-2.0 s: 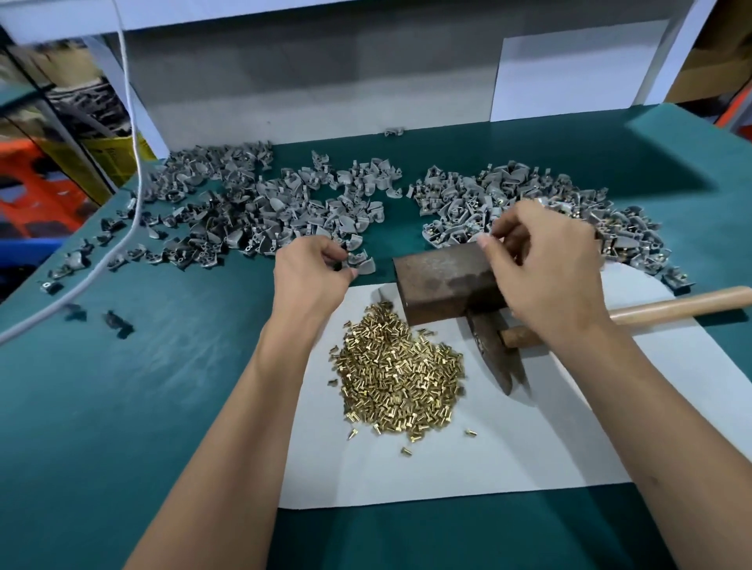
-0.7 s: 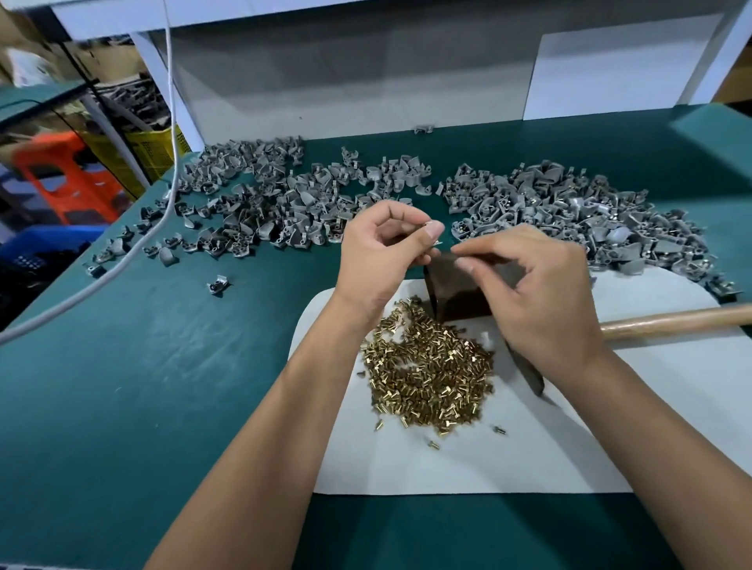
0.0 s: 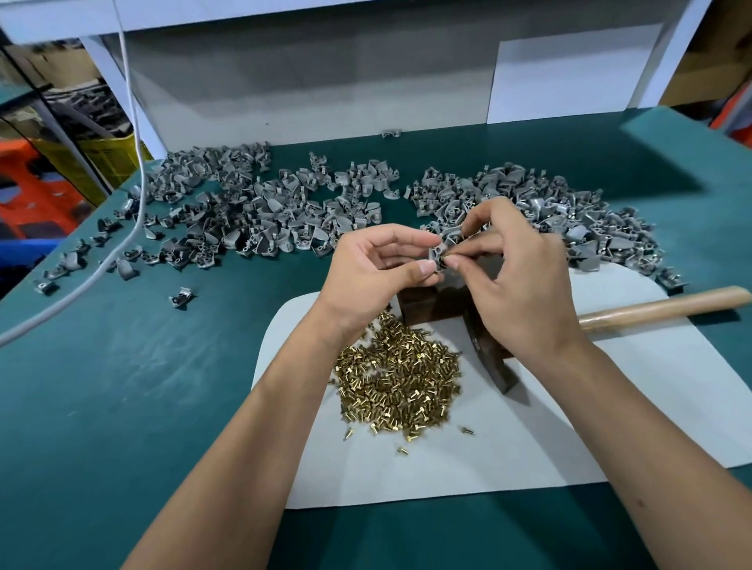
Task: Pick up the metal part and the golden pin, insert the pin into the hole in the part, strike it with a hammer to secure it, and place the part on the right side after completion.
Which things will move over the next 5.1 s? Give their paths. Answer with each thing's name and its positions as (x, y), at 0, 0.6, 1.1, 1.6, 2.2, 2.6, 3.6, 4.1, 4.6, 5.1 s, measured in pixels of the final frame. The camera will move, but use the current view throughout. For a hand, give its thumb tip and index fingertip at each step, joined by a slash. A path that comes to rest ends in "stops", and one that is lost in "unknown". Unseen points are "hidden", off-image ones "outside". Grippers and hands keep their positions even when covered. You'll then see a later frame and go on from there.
hammer with wooden handle: (599, 320) (599, 320) (599, 320) (599, 320) (599, 320) (599, 320) (599, 320) (599, 320) (599, 320) (615, 306)
small grey metal part: (438, 253) (442, 252) (442, 254) (443, 251) (445, 248) (449, 255) (442, 246) (451, 272) stops
left hand: (431, 273)/(435, 245) (435, 273)/(437, 246) (439, 272)/(439, 245) (435, 254)/(439, 241) (442, 261)/(440, 249) (444, 264)/(443, 256) (432, 254)/(434, 248) (440, 269)/(441, 265) (439, 274)/(439, 273) (437, 277)/(435, 275)
right hand: (448, 258)/(466, 231) (451, 262)/(461, 240) (454, 261)/(457, 243) (461, 249)/(456, 243) (463, 246)/(459, 241) (467, 252)/(463, 250) (460, 250)/(457, 242) (465, 263)/(463, 263) (498, 267)/(511, 274) (530, 326)/(541, 312)

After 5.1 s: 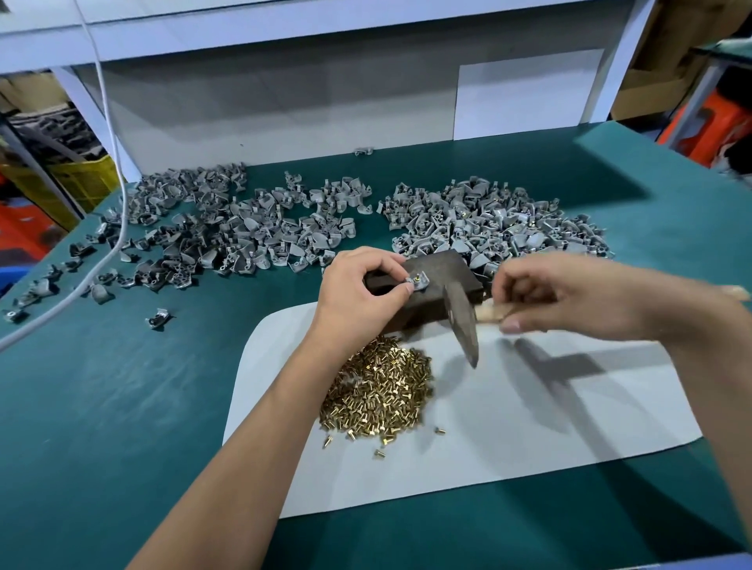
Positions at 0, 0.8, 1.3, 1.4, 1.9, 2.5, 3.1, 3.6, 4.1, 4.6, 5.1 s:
hammer with wooden handle: (552, 306) (528, 257) (521, 283) (523, 261) (510, 292) (519, 284) (537, 282) (541, 307) (523, 310) stops
small grey metal part: (419, 281) (419, 281) (419, 284) (420, 282) (417, 284) (419, 282) (414, 285) (413, 278) (429, 260) hidden hidden
small grey metal part: (157, 319) (157, 319) (157, 319) (157, 319) (157, 319) (157, 319) (157, 319) (157, 319) (157, 319) (157, 319) (216, 302)
left hand: (408, 287)/(406, 286) (408, 289)/(409, 287) (407, 292)/(408, 287) (408, 291)/(409, 286) (407, 289)/(407, 285) (405, 290)/(405, 288) (407, 286)/(408, 284) (403, 280)/(408, 283) (387, 259)/(389, 272) (281, 262)/(292, 262) (206, 311)/(224, 302)
right hand: (494, 329)/(502, 315) (455, 223)/(485, 249) (433, 259)/(452, 272) (441, 236)/(462, 253) (436, 255)/(461, 276) (440, 240)/(458, 256) (438, 271)/(478, 284) (451, 333)/(472, 329) (430, 265)/(428, 249) (415, 270)/(413, 253) (311, 392)/(313, 366)

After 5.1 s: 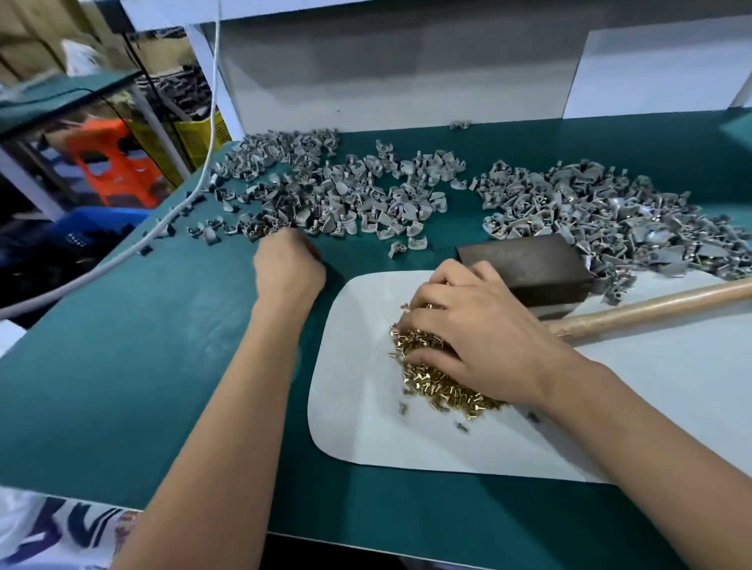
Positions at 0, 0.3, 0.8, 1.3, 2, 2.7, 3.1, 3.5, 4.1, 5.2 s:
small grey metal part: (313, 256) (392, 246) (401, 253) (468, 223) (497, 243) (508, 238) (516, 236) (515, 242) (503, 232) (522, 233)
small golden pin: hidden hidden (426, 337) (466, 264) (502, 242) (507, 245) (514, 243) (513, 252) hidden (516, 243)
left hand: (299, 264)/(315, 258) (377, 262)/(393, 245) (399, 264)/(399, 254) (458, 239)/(459, 226) (480, 236)/(493, 219) (490, 238)/(496, 232) (498, 252)/(500, 229) (508, 273)/(511, 238) (496, 257)/(492, 227) (502, 244)/(504, 227)
right hand: (400, 354)/(399, 331) (407, 353)/(417, 346) (425, 340)/(436, 336) (470, 268)/(480, 259) (515, 245)/(512, 225) (510, 246)/(526, 227) (519, 245)/(529, 228) (525, 255)/(526, 247) (532, 237)/(531, 198) (529, 238)/(524, 238)

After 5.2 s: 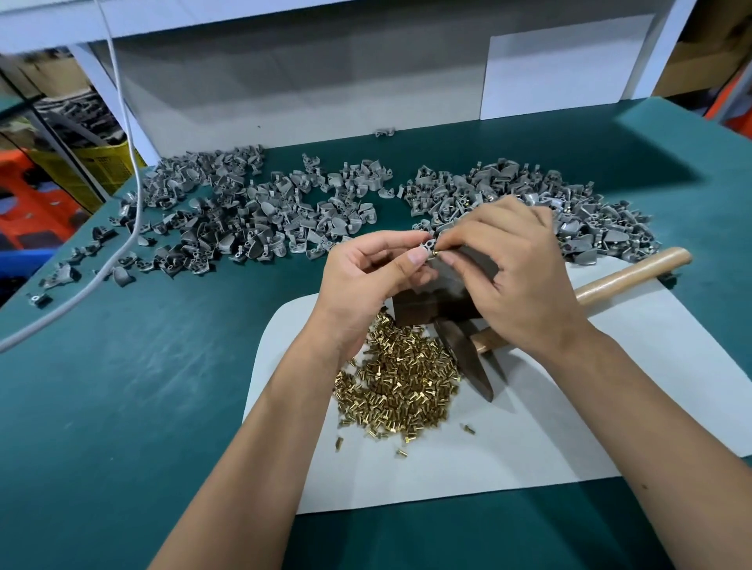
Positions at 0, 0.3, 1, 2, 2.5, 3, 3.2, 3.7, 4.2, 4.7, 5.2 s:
hammer with wooden handle: (570, 302) (570, 302) (570, 302) (558, 307) (580, 295) (580, 270) (592, 253) (569, 284) (584, 253) (573, 285) (589, 258)
small grey metal part: (430, 247) (434, 242) (437, 248) (433, 267) stops
left hand: (420, 256)/(424, 237) (435, 269)/(427, 237) (436, 267)/(431, 255) (425, 265)/(425, 260) (426, 274)/(425, 270) stops
right hand: (446, 247)/(442, 247) (451, 243)/(451, 245) (452, 247)/(449, 251) (489, 341)/(471, 322) (498, 278)/(500, 293) (465, 213)/(475, 223) (465, 209)/(484, 225) (461, 226)/(472, 233) (468, 213)/(490, 226) (455, 225)/(465, 232) (460, 225)/(478, 240)

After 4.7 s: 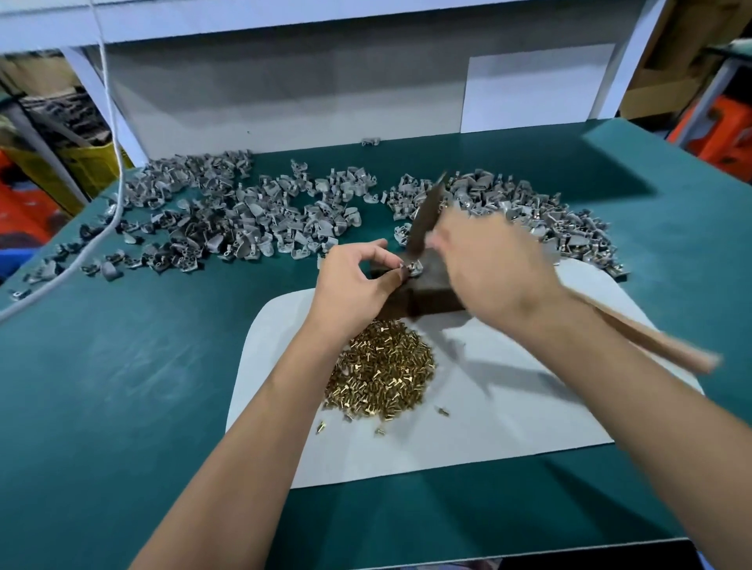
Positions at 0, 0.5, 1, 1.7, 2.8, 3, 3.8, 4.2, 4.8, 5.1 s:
hammer with wooden handle: (535, 280) (548, 256) (544, 268) (533, 328) (549, 331) (533, 297) (530, 257) (528, 266) (535, 265) (538, 251)
small grey metal part: (412, 269) (412, 268) (412, 266) (411, 270) (397, 265) (399, 265) (399, 259) (400, 266) (405, 270) (406, 270)
left hand: (404, 274)/(405, 270) (403, 274)/(404, 270) (405, 270)/(407, 269) (401, 268)/(405, 271) (389, 256)/(395, 257) (389, 259)/(398, 252) (385, 263)/(394, 251) (385, 262)/(396, 251) (395, 268)/(396, 263) (398, 269)/(398, 264)
right hand: (431, 225)/(441, 233) (436, 226)/(452, 239) (433, 245)/(459, 255) (452, 295)/(463, 293) (479, 352)/(476, 342) (456, 274)/(459, 291) (419, 233)/(436, 245) (419, 229)/(433, 239) (441, 214)/(448, 225) (444, 200)/(453, 212)

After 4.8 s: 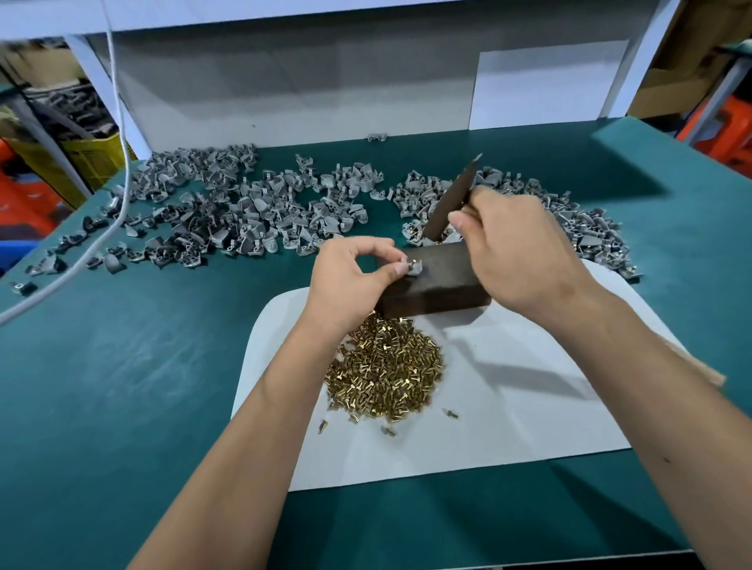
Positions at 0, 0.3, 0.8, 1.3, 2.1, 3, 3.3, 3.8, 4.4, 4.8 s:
hammer with wooden handle: (546, 264) (550, 250) (537, 285) (553, 309) (570, 327) stops
small grey metal part: (414, 268) (415, 268) (414, 270) (415, 265) (422, 254) hidden hidden hidden hidden hidden
small grey metal part: hidden hidden hidden hidden hidden (331, 264) (328, 269) (318, 266) (366, 247) (400, 246)
small golden pin: hidden hidden hidden hidden hidden hidden hidden hidden (390, 257) (413, 245)
left hand: (403, 266)/(405, 261) (406, 266)/(407, 261) (407, 267)/(405, 265) (406, 262)/(409, 264) (400, 245)/(403, 257) (325, 269)/(333, 258) (334, 270)/(330, 255) (322, 272)/(320, 267) (370, 243)/(361, 241) (393, 260)/(400, 234)
right hand: (453, 210)/(459, 222) (456, 196)/(465, 209) (440, 236)/(452, 246) (481, 337)/(477, 323) (416, 260)/(435, 261) (454, 243)/(460, 241) (330, 397)/(328, 377) (318, 386)/(326, 386) (399, 258)/(397, 250) (423, 249)/(418, 235)

